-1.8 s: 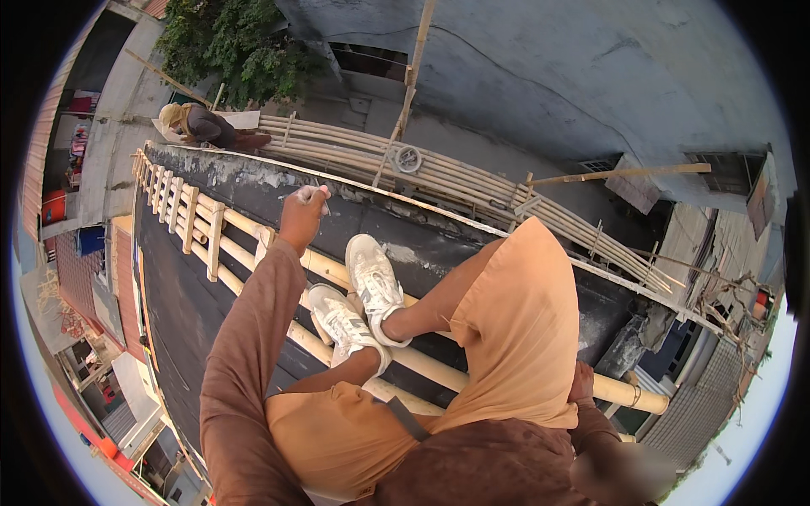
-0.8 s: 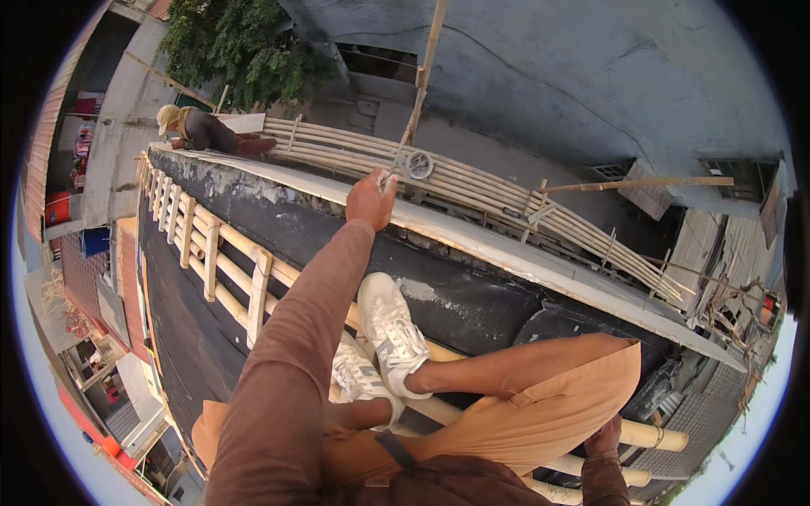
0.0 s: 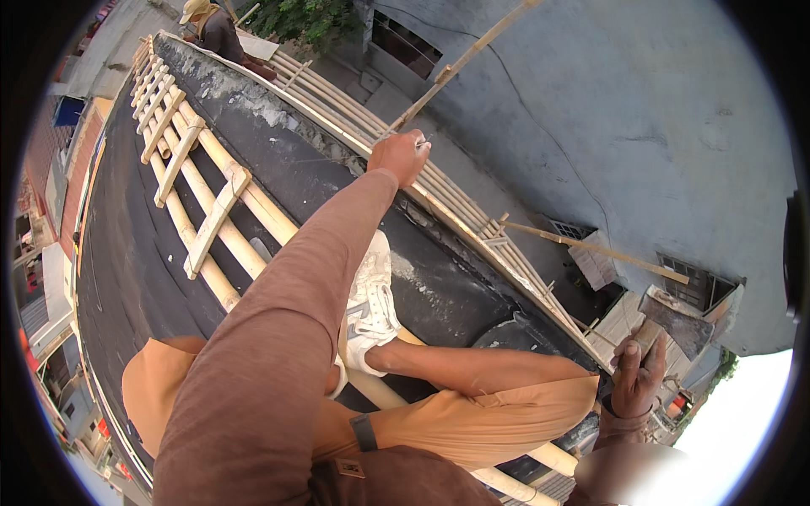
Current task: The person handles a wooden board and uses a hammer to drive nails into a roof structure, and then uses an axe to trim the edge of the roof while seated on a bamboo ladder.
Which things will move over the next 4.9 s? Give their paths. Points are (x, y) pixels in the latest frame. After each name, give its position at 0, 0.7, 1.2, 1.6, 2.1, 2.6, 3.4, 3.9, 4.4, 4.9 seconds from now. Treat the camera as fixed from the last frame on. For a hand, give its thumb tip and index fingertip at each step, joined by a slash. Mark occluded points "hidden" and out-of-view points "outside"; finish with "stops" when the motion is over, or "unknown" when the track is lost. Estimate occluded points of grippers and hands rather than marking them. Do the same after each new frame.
wooden-handled hatchet hammer: (658, 331) (449, 183) (451, 193) (443, 193) (513, 181) (495, 205) (472, 218) (475, 225) (487, 204) (488, 198)
small metal nails: (420, 143) (422, 142) (425, 144) (419, 148) (404, 151) (408, 152) (421, 177) (414, 191) (429, 152) (422, 152)
left hand: (427, 148)/(417, 143) (427, 149)/(419, 146) (429, 152)/(419, 148) (426, 154)/(417, 151) (420, 155)/(407, 156) (418, 155)/(402, 164) (436, 180)/(425, 179) (433, 193)/(427, 188) (439, 159)/(422, 160) (431, 158)/(417, 161)
right hand: (635, 343)/(638, 326) (461, 199)/(468, 184) (459, 204)/(464, 187) (456, 204)/(461, 191) (518, 204)/(521, 194) (490, 213)/(498, 212) (471, 226)/(470, 218) (478, 239)/(474, 227) (488, 217)/(489, 212) (493, 212)/(495, 209)

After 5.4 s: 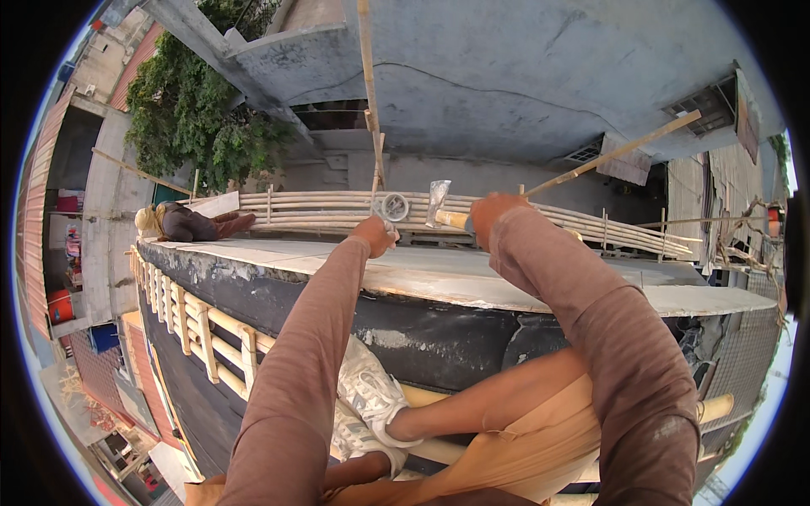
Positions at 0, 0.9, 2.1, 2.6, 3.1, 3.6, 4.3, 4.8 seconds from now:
wooden-handled hatchet hammer: (459, 220) (722, 237) (653, 384) (652, 389) (653, 402) (737, 413) (438, 227) (433, 192)
small metal nails: (392, 233) (354, 174) (387, 199) (395, 230) (405, 251) stops
left hand: (392, 237)/(386, 246) (363, 173)/(355, 183) (391, 198)/(385, 204) (401, 233)/(395, 239) (408, 252)/(405, 256) (411, 261)/(408, 266) stops
right hand: (485, 237)/(482, 225) (680, 332)/(691, 327) (632, 415)/(646, 414) (632, 422)/(649, 412) (636, 424)/(647, 419) (718, 417)/(710, 403) (456, 234)/(455, 232) (457, 217)/(455, 212)

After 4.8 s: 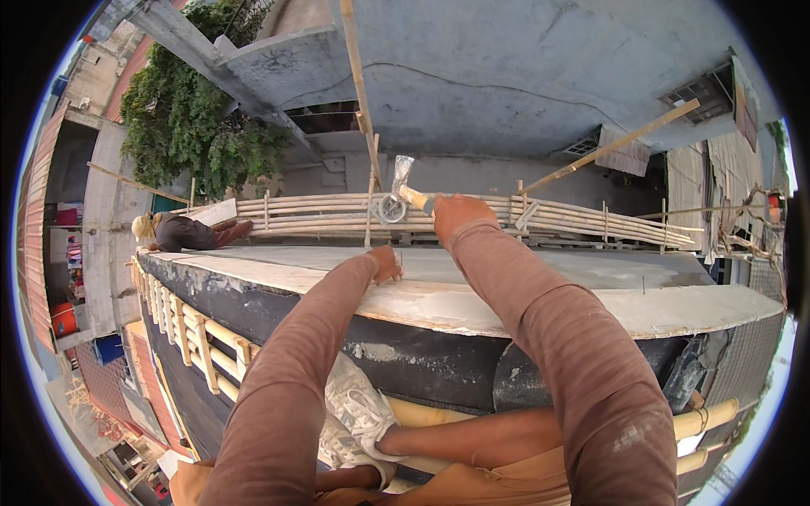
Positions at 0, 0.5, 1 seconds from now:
wooden-handled hatchet hammer: (419, 199) (424, 180) (422, 245)
right hand: (445, 225)/(444, 219) (447, 221)/(445, 208) (442, 245)/(442, 234)

